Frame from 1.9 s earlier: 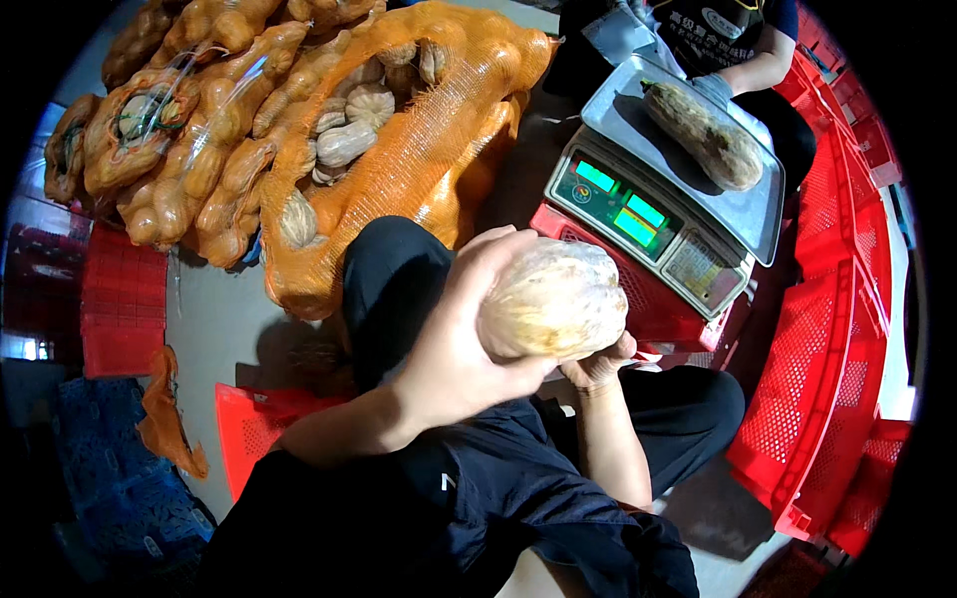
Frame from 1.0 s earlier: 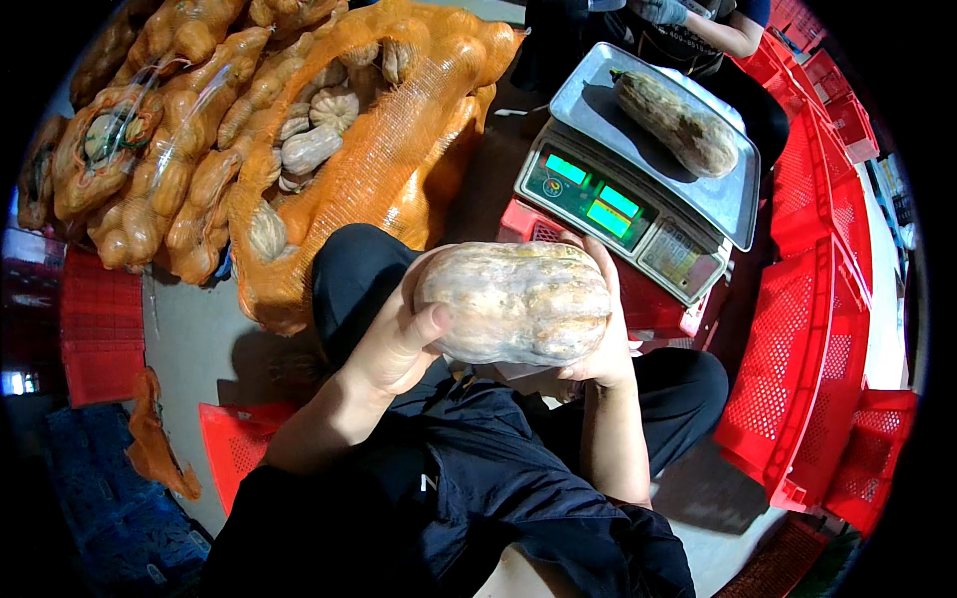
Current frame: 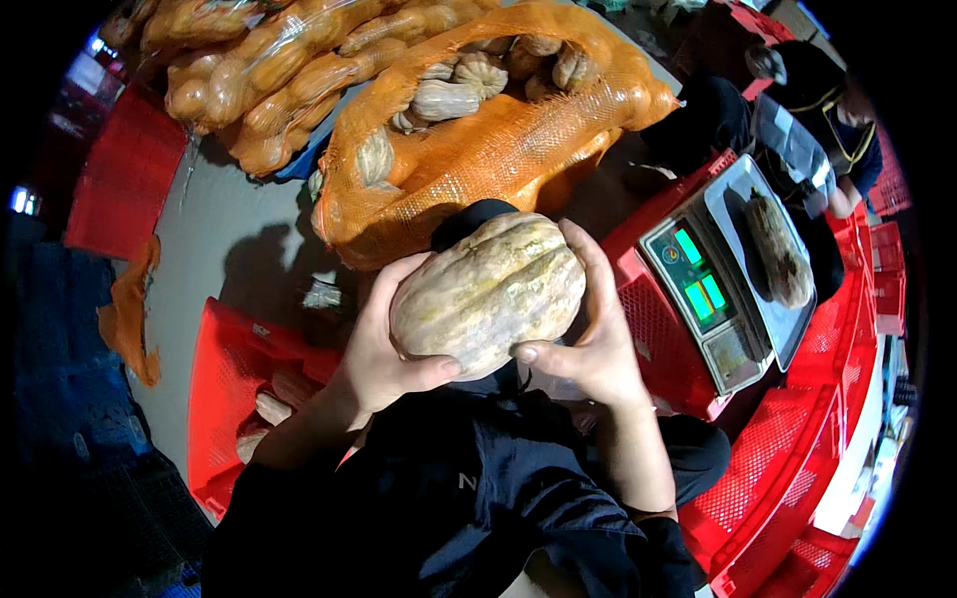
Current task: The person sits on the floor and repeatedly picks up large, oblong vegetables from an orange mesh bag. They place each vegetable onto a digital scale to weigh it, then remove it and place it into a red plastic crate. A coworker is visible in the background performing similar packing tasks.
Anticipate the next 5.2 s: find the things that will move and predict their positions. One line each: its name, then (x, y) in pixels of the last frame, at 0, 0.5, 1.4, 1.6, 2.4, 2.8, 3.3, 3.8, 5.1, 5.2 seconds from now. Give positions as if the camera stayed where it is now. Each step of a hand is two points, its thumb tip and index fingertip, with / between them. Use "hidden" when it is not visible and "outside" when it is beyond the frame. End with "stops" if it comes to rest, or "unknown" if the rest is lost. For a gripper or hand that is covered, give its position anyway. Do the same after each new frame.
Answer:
mottled yellow-green squash: (487, 296) (515, 308) (586, 333) (584, 334) (523, 316) (457, 312) (248, 466) (255, 388) hidden hidden
pale smooth squash with green stem: (444, 100) (444, 100) (444, 100) (444, 100) (444, 100) (444, 100) (444, 100) (444, 100) (555, 132) (601, 166)
left hand: (457, 370)/(435, 254) (493, 394)/(456, 272) (540, 408)/(557, 355) (541, 393)/(541, 372) (497, 388)/(509, 334) (468, 377)/(424, 274) (260, 463)/(257, 463) (263, 322)/(260, 314) (496, 119)/(545, 102) (566, 165)/(593, 129)
right hand: (520, 356)/(567, 224) (556, 337)/(601, 253) (640, 381)/(671, 287) (633, 396)/(680, 308) (553, 338)/(587, 258) (484, 368)/(497, 268) (500, 269)/(488, 252) (578, 286)/(572, 277) (661, 247)/(595, 234) (696, 239)/(602, 209)

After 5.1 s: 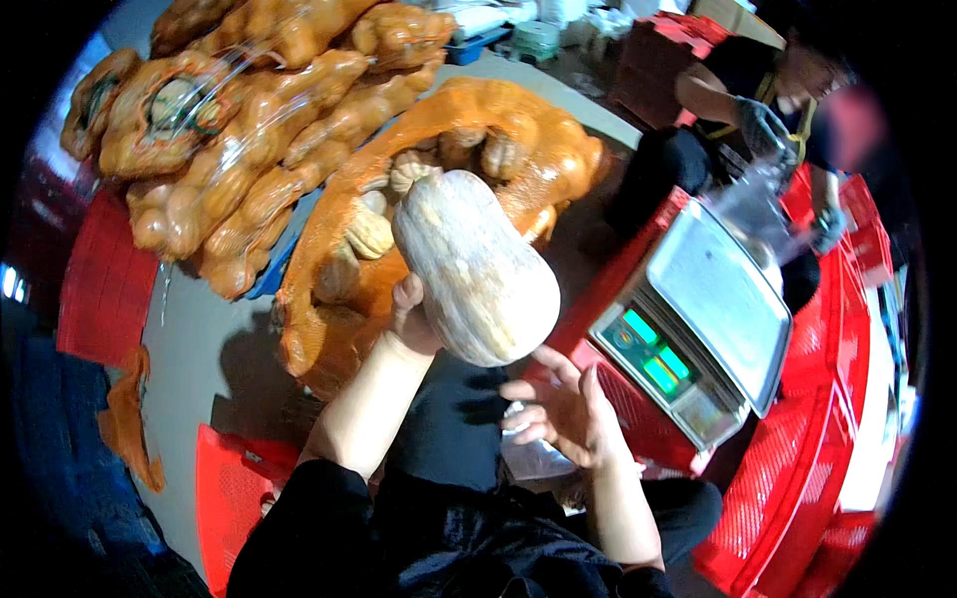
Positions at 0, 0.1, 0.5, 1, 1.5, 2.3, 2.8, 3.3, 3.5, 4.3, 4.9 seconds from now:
pale smooth squash with green stem: (474, 269) (521, 307) (583, 391) (618, 411) (613, 418) (592, 407) (601, 408) (610, 407) (608, 407) (605, 399) (641, 343)
left hand: (405, 285)/(464, 231) (471, 336)/(513, 256) (538, 341)/(592, 336) (595, 382)/(589, 338) (595, 381)/(592, 345) (588, 378)/(564, 332) (590, 366)/(584, 334) (619, 394)/(573, 332) (614, 395)/(565, 329) (617, 389)/(556, 322) (638, 298)/(619, 274)
right hand: (599, 364)/(535, 355) (630, 357)/(533, 341) (578, 470)/(687, 412) (626, 491)/(670, 410) (638, 481)/(671, 410) (645, 469)/(649, 400) (646, 461)/(657, 400) (647, 461)/(658, 400) (640, 469)/(661, 405) (642, 466)/(661, 405) (686, 417)/(703, 370)

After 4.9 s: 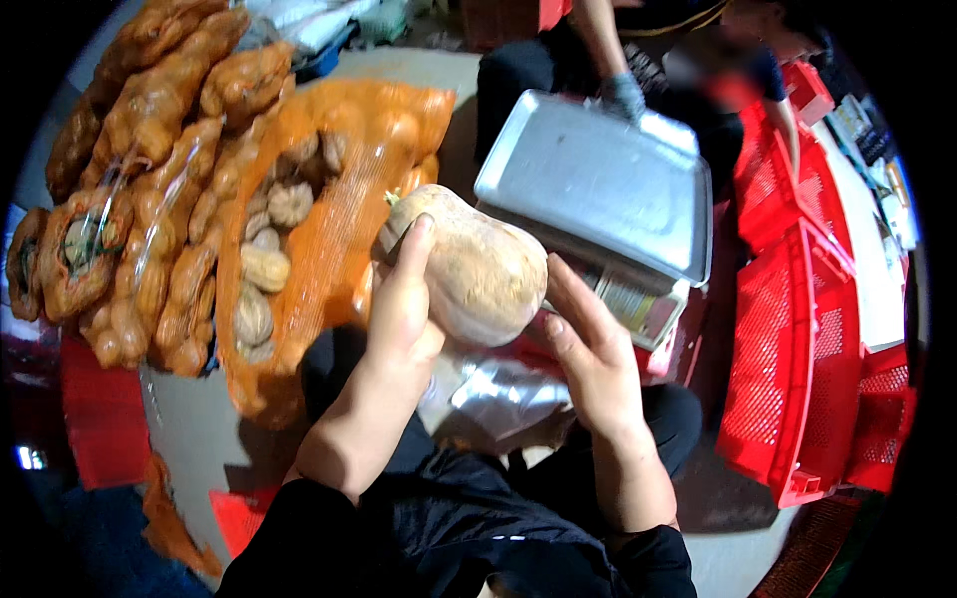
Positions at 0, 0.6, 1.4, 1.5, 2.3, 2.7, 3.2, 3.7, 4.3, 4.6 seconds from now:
pale smooth squash with green stem: (467, 265) (578, 140) (593, 165) (598, 164) (620, 151) (627, 58) stops
tan ribbed squash: (333, 151) (333, 151) (333, 151) (333, 151) (333, 151) (333, 151) (329, 150) (324, 172) (328, 231) (480, 311)
left hand: (423, 224)/(421, 209) (578, 127)/(523, 108) (584, 147)/(551, 139) (592, 150)/(551, 141) (559, 143)/(563, 141) (316, 230)/(315, 225) (363, 144)/(344, 151) (342, 186)/(340, 191) (339, 297)/(360, 216) (443, 336)/(437, 253)
right hand: (543, 323)/(553, 261) (650, 121)/(641, 117) (656, 152)/(640, 139) (658, 154)/(642, 141) (682, 144)/(660, 132) (698, 166)/(691, 149) (344, 158)/(344, 156) (350, 164)/(360, 149) (429, 232)/(395, 231) (506, 380)/(591, 289)

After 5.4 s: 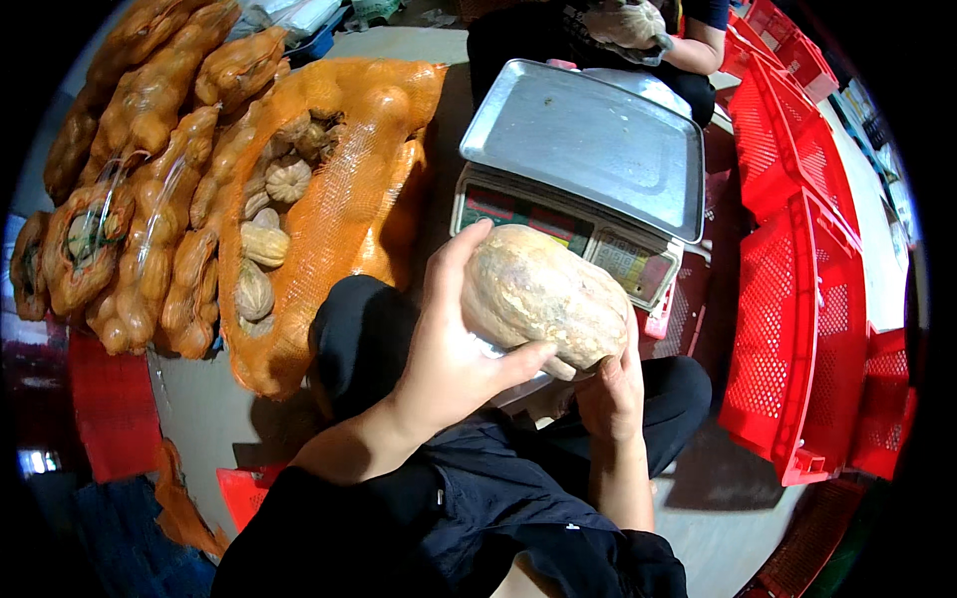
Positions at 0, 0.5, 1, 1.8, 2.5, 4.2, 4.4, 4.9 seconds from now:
pale smooth squash with green stem: (624, 24) (624, 24) (624, 24) (624, 24) (624, 24) (624, 24) (624, 24) (551, 28)
tan ribbed squash: (544, 299) (525, 307) (515, 309) (526, 267) (590, 133) (594, 154) stops
left hand: (549, 347)/(485, 232) (509, 321)/(482, 239) (497, 333)/(469, 246) (474, 268)/(471, 212) (560, 181)/(529, 99) (545, 180)/(542, 113) (629, 96)/(639, 70) outside/(544, 19)
right hand: (610, 363)/(612, 283) (587, 371)/(607, 290) (555, 388)/(617, 293) (544, 339)/(618, 236) (606, 182)/(656, 120) (506, 381)/(503, 375) (512, 368)/(511, 364) (480, 358)/(479, 357)

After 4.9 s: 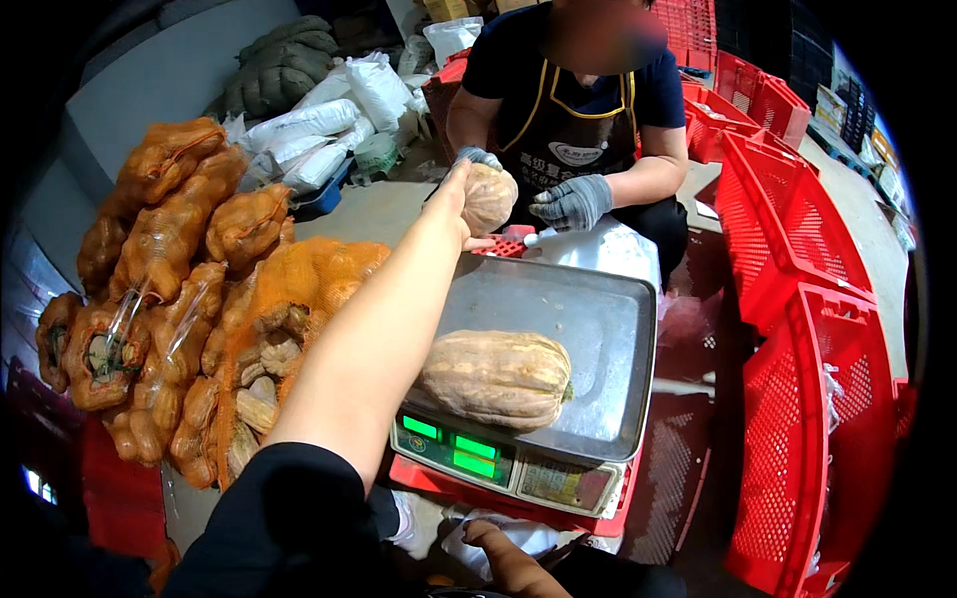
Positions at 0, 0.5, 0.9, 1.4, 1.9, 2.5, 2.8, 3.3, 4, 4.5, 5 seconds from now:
pale smooth squash with green stem: (484, 199) (252, 296) outside outside hidden hidden hidden hidden hidden hidden hidden
long yellowish ribbed squash: (256, 411) (256, 411) (256, 411) (256, 411) (256, 411) (256, 411) (261, 416) (223, 390) (282, 523) (251, 543) (270, 560)
left hand: (470, 155)/(478, 189) (204, 322)/(234, 279) outside outside (215, 532)/(210, 523) (267, 427)/(279, 397) (253, 429)/(265, 398) (230, 394)/(221, 373) (288, 555)/(305, 486) (235, 527)/(291, 480) (269, 582)/(310, 502)
right hand: (463, 532)/(465, 529) (484, 540)/(483, 531) (502, 522)/(498, 506) (519, 538)/(507, 524) (500, 575)/(508, 563) (466, 576)/(476, 562) (457, 574)/(464, 557) (469, 571)/(474, 557) (373, 552)/(378, 503) (353, 594)/(333, 576) outside/(371, 531)

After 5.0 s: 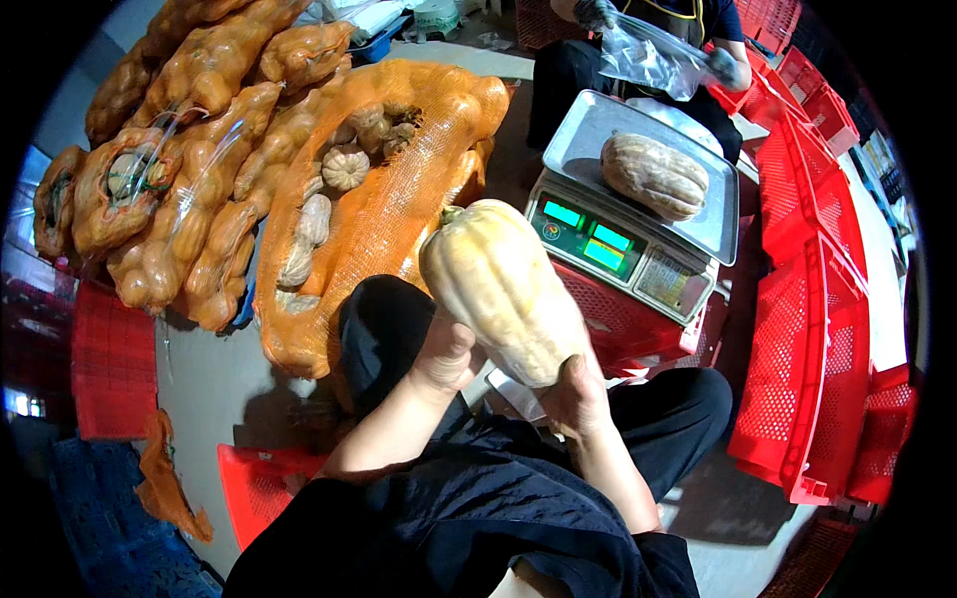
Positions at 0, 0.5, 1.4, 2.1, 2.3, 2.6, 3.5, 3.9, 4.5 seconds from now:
long yellowish ribbed squash: (502, 292) (512, 298) (519, 290) (578, 276) (575, 273) (583, 264) (619, 265) (576, 226) (637, 196)
left hand: (468, 339)/(491, 255) (470, 338)/(502, 263) (457, 268)/(535, 254) (587, 290)/(547, 246) (599, 300)/(533, 238) (610, 304)/(542, 235) (574, 249)/(606, 242) (553, 196)/(603, 194) (603, 157)/(641, 174)
right hand: (585, 361)/(550, 290) (526, 408)/(601, 303) (591, 345)/(542, 322) (566, 349)/(649, 312) (567, 352)/(637, 301) (577, 345)/(644, 293) (603, 342)/(673, 327) (608, 361)/(634, 332) (622, 257)/(677, 207)

